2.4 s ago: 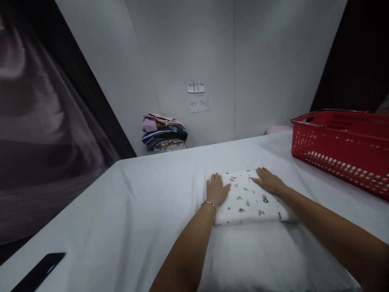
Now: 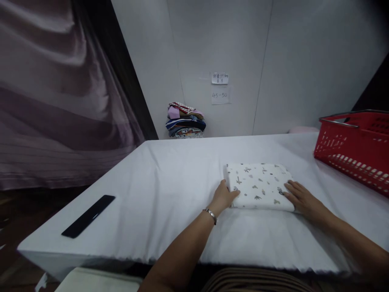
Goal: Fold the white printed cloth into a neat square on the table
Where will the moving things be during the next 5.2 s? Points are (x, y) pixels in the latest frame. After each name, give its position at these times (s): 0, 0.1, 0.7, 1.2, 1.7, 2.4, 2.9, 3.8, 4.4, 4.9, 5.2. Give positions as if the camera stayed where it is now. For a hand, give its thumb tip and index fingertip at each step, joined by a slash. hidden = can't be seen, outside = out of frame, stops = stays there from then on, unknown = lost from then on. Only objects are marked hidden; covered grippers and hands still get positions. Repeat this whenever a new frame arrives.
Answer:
white printed cloth: (260, 186) (262, 187) (262, 187) (263, 188) (266, 189) (266, 190) (266, 193) (272, 189) stops
left hand: (239, 192)/(226, 181) (238, 193)/(226, 185) (238, 205)/(231, 210) (234, 178)/(225, 176) (244, 193)/(237, 190) (232, 173)/(232, 176) (236, 173)/(234, 175) (242, 174)/(243, 177) (249, 172)/(246, 175) stops
right hand: (289, 198)/(282, 189) (291, 192)/(289, 182) (293, 193)/(295, 185) (290, 191)/(298, 183) (292, 177)/(294, 167) (269, 183)/(265, 176) (267, 162)/(272, 163) (255, 176)/(254, 169) (259, 175)/(257, 169) (268, 173)/(267, 170) (252, 160)/(246, 157)

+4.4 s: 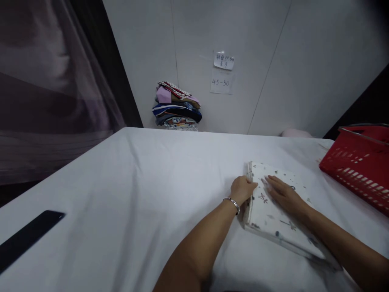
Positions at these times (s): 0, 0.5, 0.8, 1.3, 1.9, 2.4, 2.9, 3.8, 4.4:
right hand: (269, 189)/(264, 180) (278, 187)/(274, 181) (259, 167)/(250, 162) (256, 166)/(250, 162) (256, 164)/(254, 164) (256, 164)/(255, 165) (255, 163)/(255, 164) (254, 163)/(251, 158) (255, 165)/(249, 161)

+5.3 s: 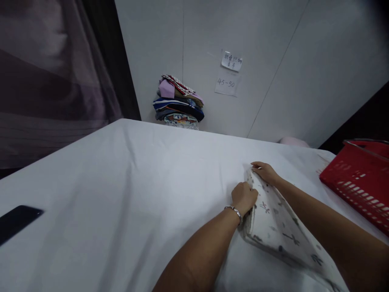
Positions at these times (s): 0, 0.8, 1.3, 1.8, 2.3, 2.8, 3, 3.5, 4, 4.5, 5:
white printed cloth: (284, 223) (282, 217) (286, 213) (286, 213) (289, 210) (291, 214) (291, 213) (290, 214) (293, 215) stops
left hand: (253, 191)/(250, 191) (258, 193)/(249, 191) (256, 196)/(251, 198) (256, 196)/(250, 196) (264, 204)/(257, 202) (265, 201)/(258, 205) (263, 201)/(257, 205) (261, 202)/(255, 204) (257, 191)/(253, 193) (256, 176)/(248, 177) (251, 178)/(249, 179)
right hand: (252, 169)/(250, 165) (252, 168)/(252, 170) (285, 206)/(283, 193) unknown

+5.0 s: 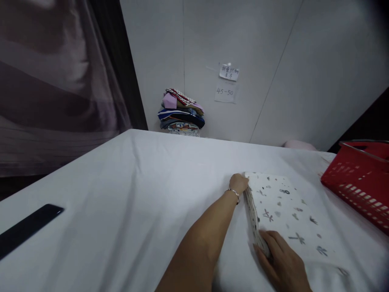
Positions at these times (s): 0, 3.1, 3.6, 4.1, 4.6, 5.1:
white printed cloth: (288, 218) (282, 209) stops
left hand: (247, 181)/(246, 182) (252, 212)/(241, 205) (244, 203)/(241, 206) (244, 208)/(241, 209) stops

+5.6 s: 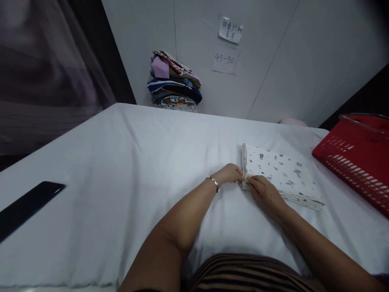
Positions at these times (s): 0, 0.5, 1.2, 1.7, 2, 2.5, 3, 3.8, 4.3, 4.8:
right hand: (252, 186)/(245, 180) (249, 188)/(245, 182) (249, 187)/(243, 182) (248, 187)/(245, 181) (251, 184)/(248, 182) (253, 186)/(249, 181) (248, 190)/(244, 184) (239, 149)/(239, 145) (247, 150)/(247, 143) (279, 178)/(272, 168)

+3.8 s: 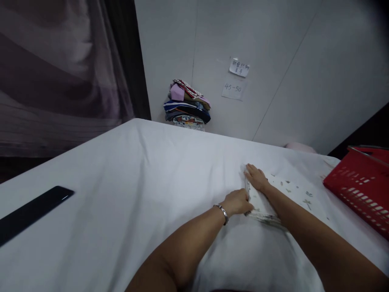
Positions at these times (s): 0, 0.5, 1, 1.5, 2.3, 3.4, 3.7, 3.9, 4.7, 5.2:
white printed cloth: (284, 200) (281, 199) (284, 201) (288, 202) (287, 201) (297, 211) (294, 209) (299, 209) (294, 208) (277, 202)
left hand: (252, 210)/(248, 202) (250, 207)/(246, 201) (250, 205)/(245, 198) (253, 202)/(259, 210) (254, 208)/(257, 210) (269, 239)/(269, 231) (272, 234)/(267, 233) (265, 219)/(269, 221) (247, 174)/(255, 173) (232, 173)/(238, 171)
right hand: (245, 171)/(245, 166) (254, 173)/(253, 166) (288, 208)/(280, 196) (341, 235)/(336, 238) (331, 233)/(346, 251) (340, 235)/(341, 236) (324, 222)/(321, 213) (287, 224)/(279, 205) (276, 238)/(270, 212) (265, 239)/(259, 214)

